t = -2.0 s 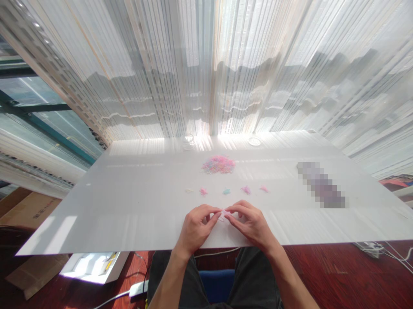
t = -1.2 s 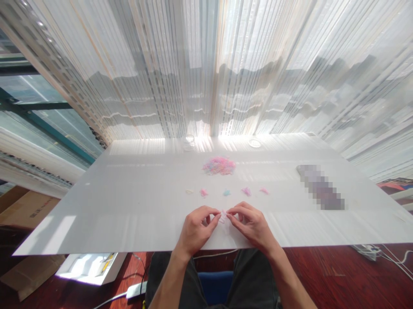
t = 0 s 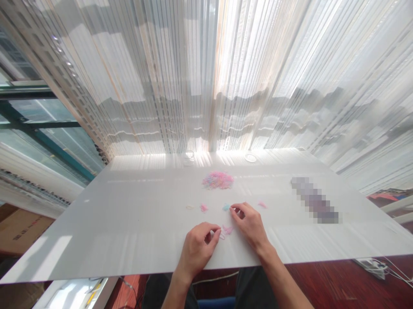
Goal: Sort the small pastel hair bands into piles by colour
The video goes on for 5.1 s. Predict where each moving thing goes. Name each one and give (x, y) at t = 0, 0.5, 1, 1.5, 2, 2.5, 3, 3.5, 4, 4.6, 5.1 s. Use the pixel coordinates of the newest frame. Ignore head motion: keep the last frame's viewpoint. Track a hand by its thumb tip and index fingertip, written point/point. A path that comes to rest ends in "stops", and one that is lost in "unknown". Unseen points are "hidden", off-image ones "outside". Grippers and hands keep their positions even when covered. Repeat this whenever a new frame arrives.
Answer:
left hand: (218, 231)/(221, 232) (223, 213)/(224, 211) (226, 208)/(227, 205) (221, 207)/(224, 203) (220, 215)/(225, 210) (214, 224)/(217, 224) (213, 228)/(217, 227) (215, 229)/(218, 229) (225, 232)/(227, 228) (223, 232)/(225, 234) (224, 233)/(226, 233)
right hand: (232, 208)/(230, 210) (234, 207)/(232, 209) (236, 206)/(233, 209) (235, 208)/(233, 210) (233, 206)/(230, 211) (232, 207)/(229, 209) (232, 209)/(229, 208) (234, 228)/(229, 227) (232, 232)/(229, 231) stops

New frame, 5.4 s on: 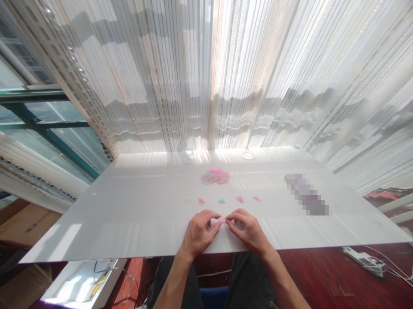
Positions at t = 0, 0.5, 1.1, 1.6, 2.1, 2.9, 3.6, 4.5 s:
light pink hair band: (222, 220) (223, 220) (224, 219) (224, 220) (225, 220) (256, 199) (255, 199) hidden
right hand: (228, 220)/(224, 222) (228, 220)/(224, 221) (229, 220)/(227, 222) (229, 219)/(228, 223) (229, 219)/(228, 223) (260, 197)/(259, 202) (251, 204)/(249, 204) (225, 216)/(219, 214)

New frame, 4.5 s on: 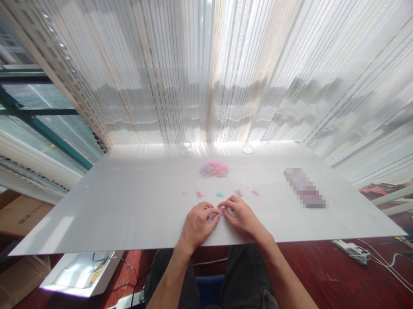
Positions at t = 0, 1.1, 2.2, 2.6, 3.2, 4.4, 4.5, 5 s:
bright pink hair band: hidden (221, 210) (220, 209) (220, 210) (221, 210) (258, 193) (253, 192) (200, 192)
left hand: (217, 215)/(220, 214) (217, 212)/(218, 214) (216, 211)/(218, 212) (215, 210)/(218, 210) (215, 211)/(216, 209) (215, 212)/(216, 213) (216, 212)/(217, 214) (190, 203)/(192, 203)
right hand: (224, 209)/(218, 207) (225, 208)/(224, 210) (224, 210)/(222, 211) (224, 210)/(223, 212) (224, 210)/(223, 212) (261, 193)/(261, 194) (255, 193)/(254, 194) (203, 191)/(201, 192)

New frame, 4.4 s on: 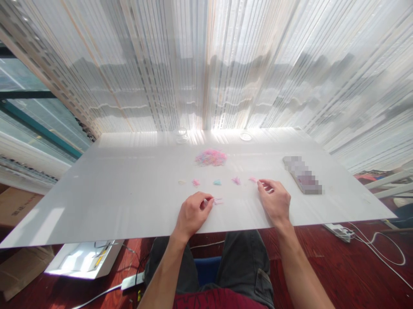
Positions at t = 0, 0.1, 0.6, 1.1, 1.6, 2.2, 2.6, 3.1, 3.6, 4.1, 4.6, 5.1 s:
bright pink hair band: (256, 181) (251, 181) (196, 181) (194, 183) hidden hidden hidden hidden hidden hidden hidden hidden
lilac hair band: hidden hidden hidden hidden hidden hidden (216, 198) (215, 198) (216, 199) (235, 184) (237, 180) (236, 179)
left hand: (211, 200)/(213, 202) (212, 201)/(214, 202) (186, 192)/(188, 193) (189, 196)/(192, 197) (209, 200)/(212, 196) (211, 201)/(213, 200) (211, 200)/(213, 198) (211, 200)/(213, 202) stops
right hand: (259, 181)/(258, 182) (253, 181)/(251, 182) (199, 180)/(197, 181) (213, 182)/(210, 180) (224, 198)/(219, 198) (220, 200)/(218, 201) (221, 198)/(219, 200) (220, 199)/(218, 200) (220, 201)/(219, 201) (236, 186)/(235, 187) (239, 179)/(240, 182) (235, 179)/(238, 182)

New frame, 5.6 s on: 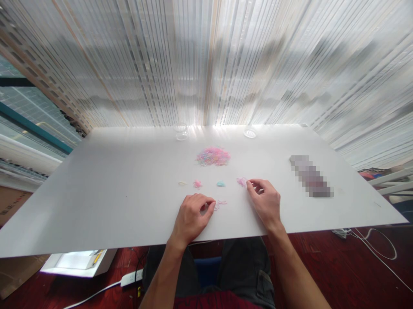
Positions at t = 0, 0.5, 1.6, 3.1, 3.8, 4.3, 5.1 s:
left hand: (213, 204)/(214, 207) (214, 204)/(214, 207) (205, 200)/(212, 194) (212, 206)/(216, 205) (213, 207)/(215, 197) (216, 207)/(218, 199) (214, 207)/(216, 208)
right hand: (247, 179)/(248, 183) (243, 182)/(244, 183) (243, 186)/(239, 182) (225, 203)/(221, 203) (225, 204)/(222, 204) (226, 202)/(222, 203) (227, 204)/(227, 207)

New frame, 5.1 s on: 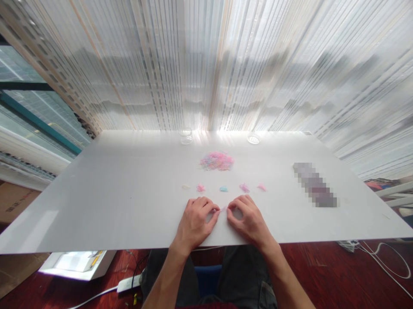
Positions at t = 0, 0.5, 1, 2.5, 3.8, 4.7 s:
light pink hair band: (225, 209) (224, 210) (223, 209) (266, 186) (264, 183) (263, 187)
right hand: (230, 209)/(230, 212) (229, 211)/(227, 213) (228, 211)/(226, 211) (269, 186)/(269, 188) (265, 184)/(264, 185) (263, 189)/(263, 185)

